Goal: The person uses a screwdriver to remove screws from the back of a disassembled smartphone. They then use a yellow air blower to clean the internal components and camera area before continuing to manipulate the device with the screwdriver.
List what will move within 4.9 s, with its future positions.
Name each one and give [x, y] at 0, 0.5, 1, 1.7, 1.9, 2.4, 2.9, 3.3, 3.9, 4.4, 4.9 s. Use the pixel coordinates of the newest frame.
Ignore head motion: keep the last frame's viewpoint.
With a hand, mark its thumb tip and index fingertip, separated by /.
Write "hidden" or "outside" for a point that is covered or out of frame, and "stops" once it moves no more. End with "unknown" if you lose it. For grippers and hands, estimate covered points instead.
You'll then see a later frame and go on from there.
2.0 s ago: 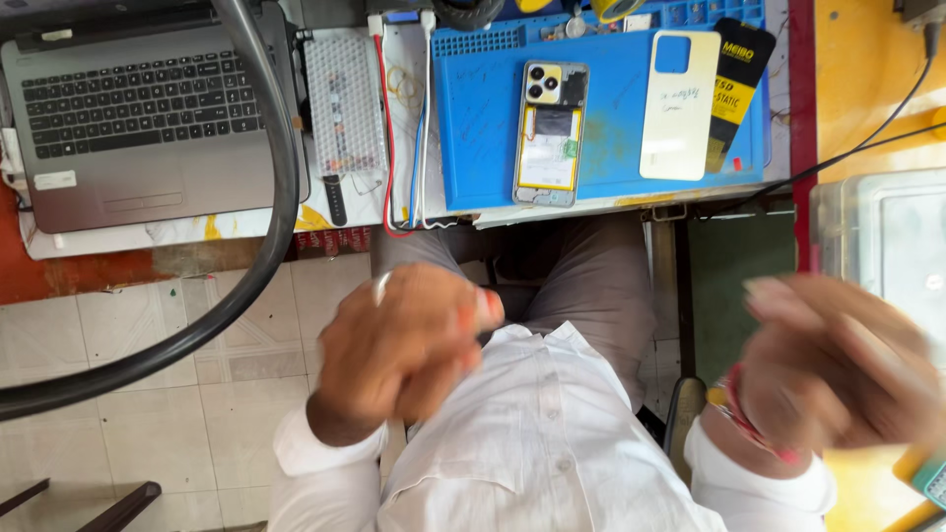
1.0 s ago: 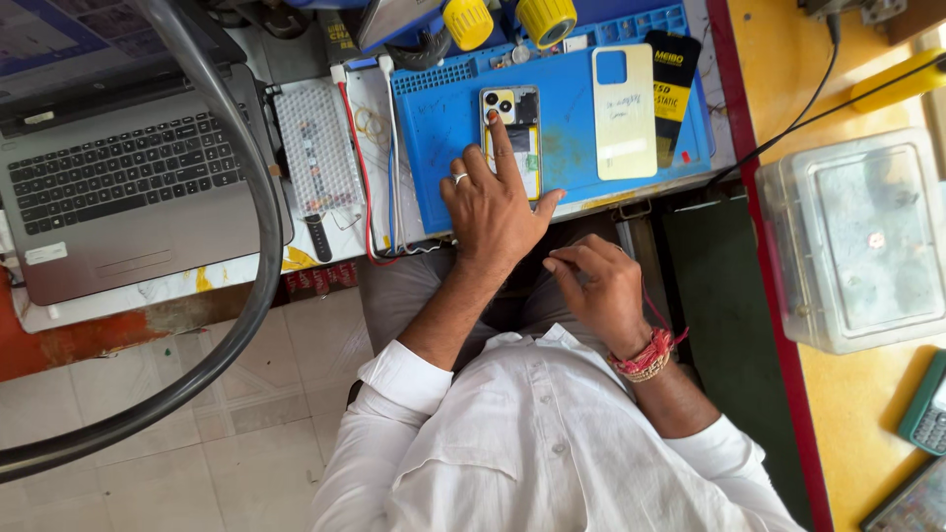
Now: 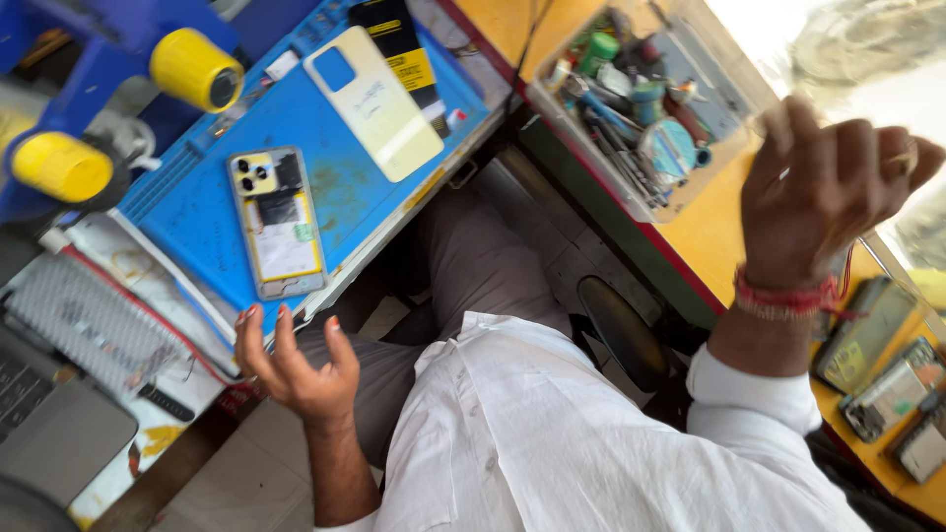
smartphone with exposed internals: [276, 223] [276, 223] [276, 223] [276, 223] [276, 223] [248, 268] [266, 263] [271, 247] [278, 253] [284, 257] [281, 263]
dark precision screwdriver: hidden hidden hidden hidden hidden [476, 187] [393, 193] [335, 195] [297, 204] [281, 216] [272, 225]
clear plastic toolbox lid: [791, 66] [778, 46] [778, 46] [778, 46] hidden hidden hidden hidden hidden hidden hidden
left hand: [328, 316]/[284, 307] [324, 326]/[285, 316] [312, 339]/[276, 333] [317, 325]/[286, 320] [329, 316]/[288, 306] [344, 284]/[244, 268] [329, 287]/[257, 251] [354, 264]/[288, 254] [369, 293]/[335, 273] stops
right hand: [770, 129]/[786, 103] [687, 104]/[692, 94] [640, 131]/[652, 103] [618, 151]/[645, 151] [642, 136]/[661, 135] [469, 188]/[479, 182] [393, 205]/[393, 155] [344, 199]/[322, 155] [311, 196]/[270, 166] [285, 220]/[255, 200] [282, 214]/[238, 199]

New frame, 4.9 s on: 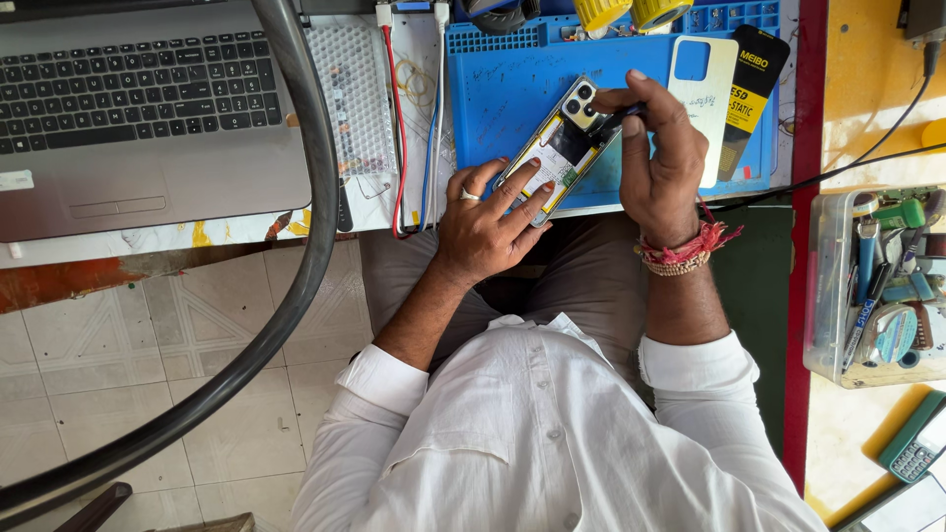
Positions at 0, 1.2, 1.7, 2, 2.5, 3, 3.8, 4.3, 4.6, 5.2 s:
smartphone with exposed internals: [559, 149] [562, 148] [569, 149] [561, 151] [561, 153] [563, 154] [546, 154] [541, 152] [526, 155] [526, 155]
dark precision screwdriver: [615, 118] [629, 114] [637, 114] [628, 119] [631, 114] [696, 111] [653, 106] [666, 89] [655, 87] [644, 75]
left hand: [551, 226]/[548, 191] [544, 214]/[507, 150] [541, 213]/[507, 147] [538, 213]/[504, 149] [537, 214]/[505, 151] [535, 215]/[505, 154] [527, 214]/[493, 155] [533, 212]/[496, 153] [381, 226]/[336, 206] [154, 219]/[88, 204]
right hand: [623, 116]/[632, 76] [624, 120]/[651, 67] [636, 117]/[653, 67] [630, 126]/[646, 78] [621, 123]/[654, 74] [681, 114]/[756, 73] [654, 98]/[681, 55] [667, 90]/[705, 43] [650, 90]/[682, 65] [629, 72]/[668, 38]

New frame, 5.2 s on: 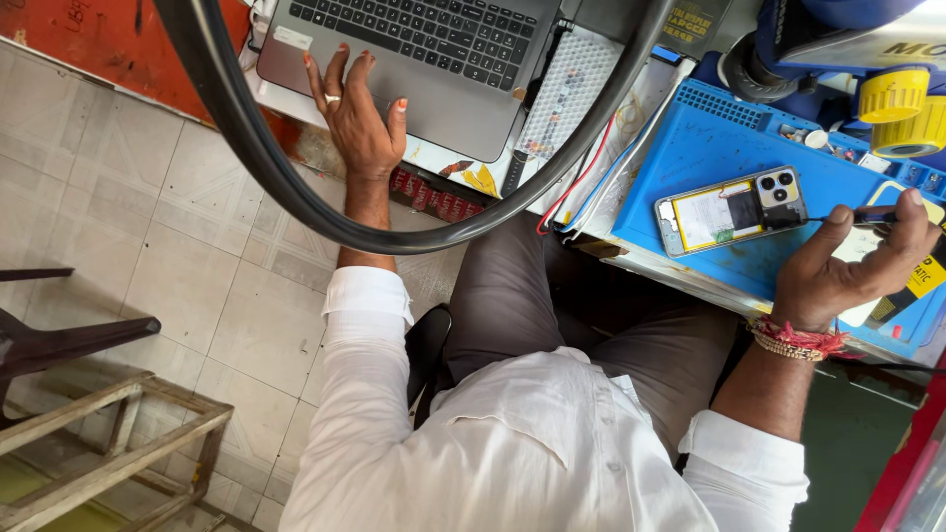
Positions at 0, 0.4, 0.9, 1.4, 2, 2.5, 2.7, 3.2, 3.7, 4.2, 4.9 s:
dark precision screwdriver: [865, 216] [859, 224] [859, 225] [863, 225] [859, 227] [862, 228] [861, 230] [861, 232] [855, 234] [874, 227] [888, 239]
left hand: [401, 94]/[367, 56] [402, 87]/[355, 42] [403, 84]/[353, 40] [401, 83]/[353, 41] [397, 81]/[348, 40] [397, 77]/[345, 38] [397, 78]/[345, 39] [402, 84]/[343, 40] [456, 214]/[419, 170] [532, 314]/[525, 272] [540, 319]/[535, 270]
right hand: [849, 208]/[910, 197] [846, 217]/[908, 208] [851, 212]/[899, 203] [849, 211]/[902, 204] [854, 218]/[896, 203] [859, 217]/[902, 206] [858, 220]/[900, 208] [857, 219]/[901, 209] [852, 225]/[896, 215] [872, 219]/[919, 199] [876, 244]/outside

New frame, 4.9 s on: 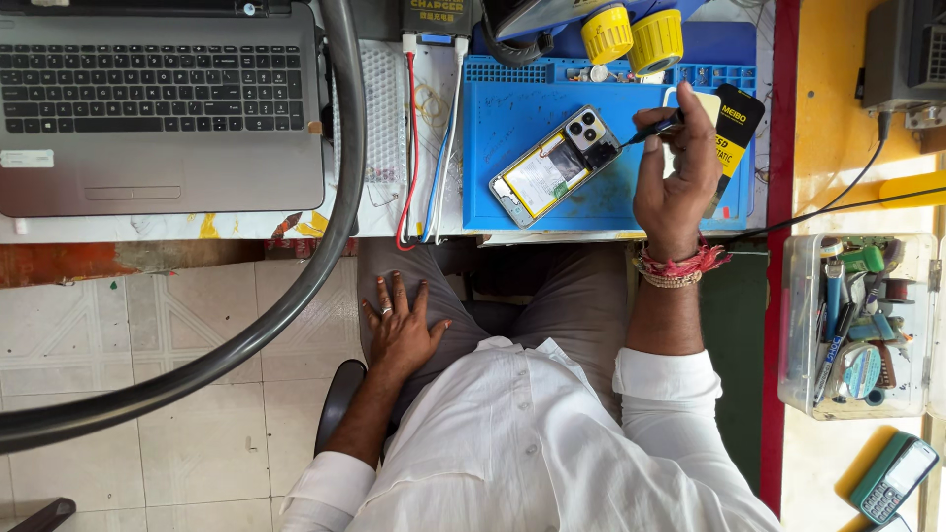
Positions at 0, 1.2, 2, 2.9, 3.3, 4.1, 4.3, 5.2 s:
smartphone with exposed internals: [554, 167] [554, 167] [557, 164] [558, 163] [557, 163] [581, 152] [578, 145] [560, 142]
dark precision screwdriver: [655, 129] [663, 138] [668, 169] [603, 163] [642, 147] [674, 172] [677, 176] [677, 183]
left hand: [449, 324]/[422, 281] [492, 286]/[475, 281] [556, 203]/[551, 136] [554, 201]/[547, 128] [552, 201]/[549, 134] [562, 154]/[566, 139] [565, 155]/[565, 147] [541, 165]/[531, 137]
right hand: [652, 135]/[681, 88] [653, 142]/[702, 108] [646, 171]/[664, 126] [626, 164]/[614, 134] [641, 150]/[651, 118] [670, 168]/[672, 151] [673, 172]/[675, 156] [666, 173]/[671, 166]

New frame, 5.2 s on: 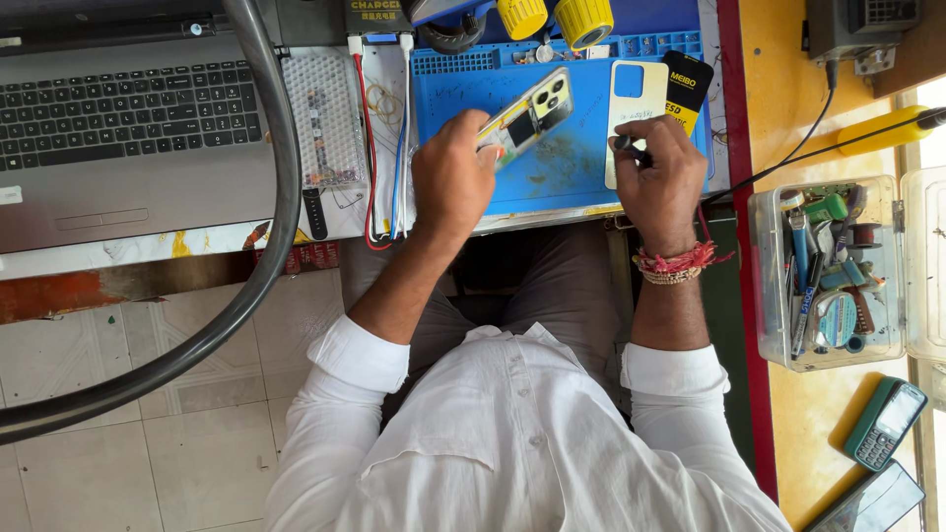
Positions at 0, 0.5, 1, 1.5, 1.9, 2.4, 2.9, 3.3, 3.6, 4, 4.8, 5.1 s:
smartphone with exposed internals: [517, 124] [499, 144] [500, 147] [503, 150] [499, 149] [505, 148] [506, 146] [503, 148] [502, 147] [501, 151] [495, 149] [500, 140]
dark precision screwdriver: [633, 149] [552, 145] [524, 150] [521, 147] [528, 144] [612, 100] [573, 128] [549, 138] [550, 137] [553, 136] [648, 95] [608, 115]
left hand: [498, 148]/[483, 122] [512, 185]/[471, 126] [517, 196]/[470, 132] [517, 198]/[474, 135] [518, 197]/[474, 137] [518, 194]/[473, 134] [518, 196]/[474, 133] [518, 196]/[473, 133] [520, 196]/[474, 134] [517, 196]/[472, 135] [486, 212]/[451, 152] [514, 208]/[466, 166]
right hand: [622, 142]/[623, 133] [544, 150]/[541, 126] [532, 142]/[523, 131] [529, 135]/[527, 127] [539, 142]/[534, 124] [607, 102]/[614, 86] [567, 127]/[569, 104] [565, 125]/[563, 115] [559, 123]/[559, 115] [565, 136]/[563, 117] [631, 91]/[645, 85] [601, 134]/[607, 120]

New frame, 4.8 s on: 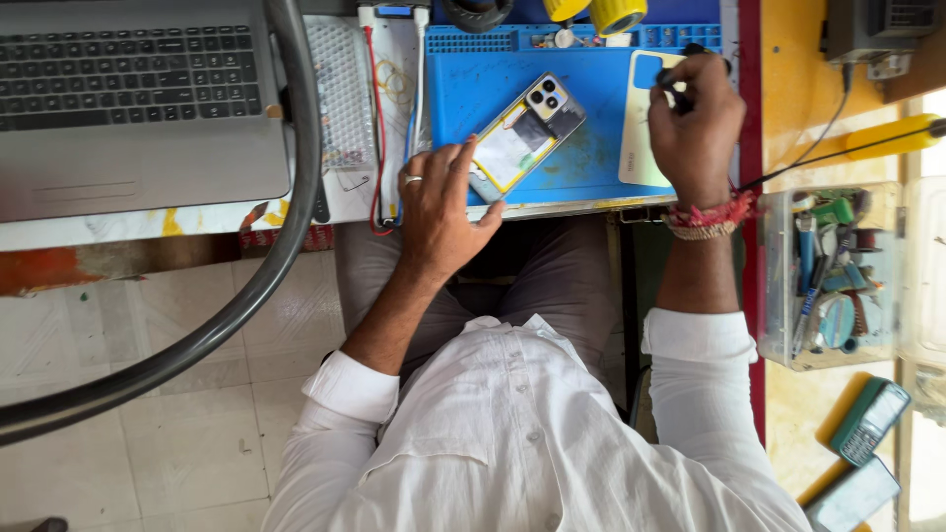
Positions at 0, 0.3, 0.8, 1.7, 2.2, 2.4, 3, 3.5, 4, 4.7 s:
smartphone with exposed internals: [522, 137] [529, 128] [533, 123] [530, 119] stops
dark precision screwdriver: [676, 92] [637, 110] [563, 181] [563, 170] [555, 165] [559, 171] [553, 162] [551, 156] [547, 162] [542, 172]
left hand: [499, 203]/[470, 137] [530, 200]/[486, 154] [514, 206]/[494, 188] [524, 192]/[492, 172] [521, 193]/[491, 172] [522, 190]/[491, 170] [512, 213]/[508, 184] [504, 239]/[493, 215] [446, 325]/[423, 291] [446, 320]/[423, 290]
right hand: [657, 86]/[674, 82] [627, 129]/[637, 115] [557, 181]/[582, 152] [547, 170]/[573, 139] [537, 170]/[562, 139] [532, 167]/[563, 144] [542, 164]/[553, 130] [559, 166]/[560, 125] [546, 168]/[547, 134] [528, 178]/[552, 141]

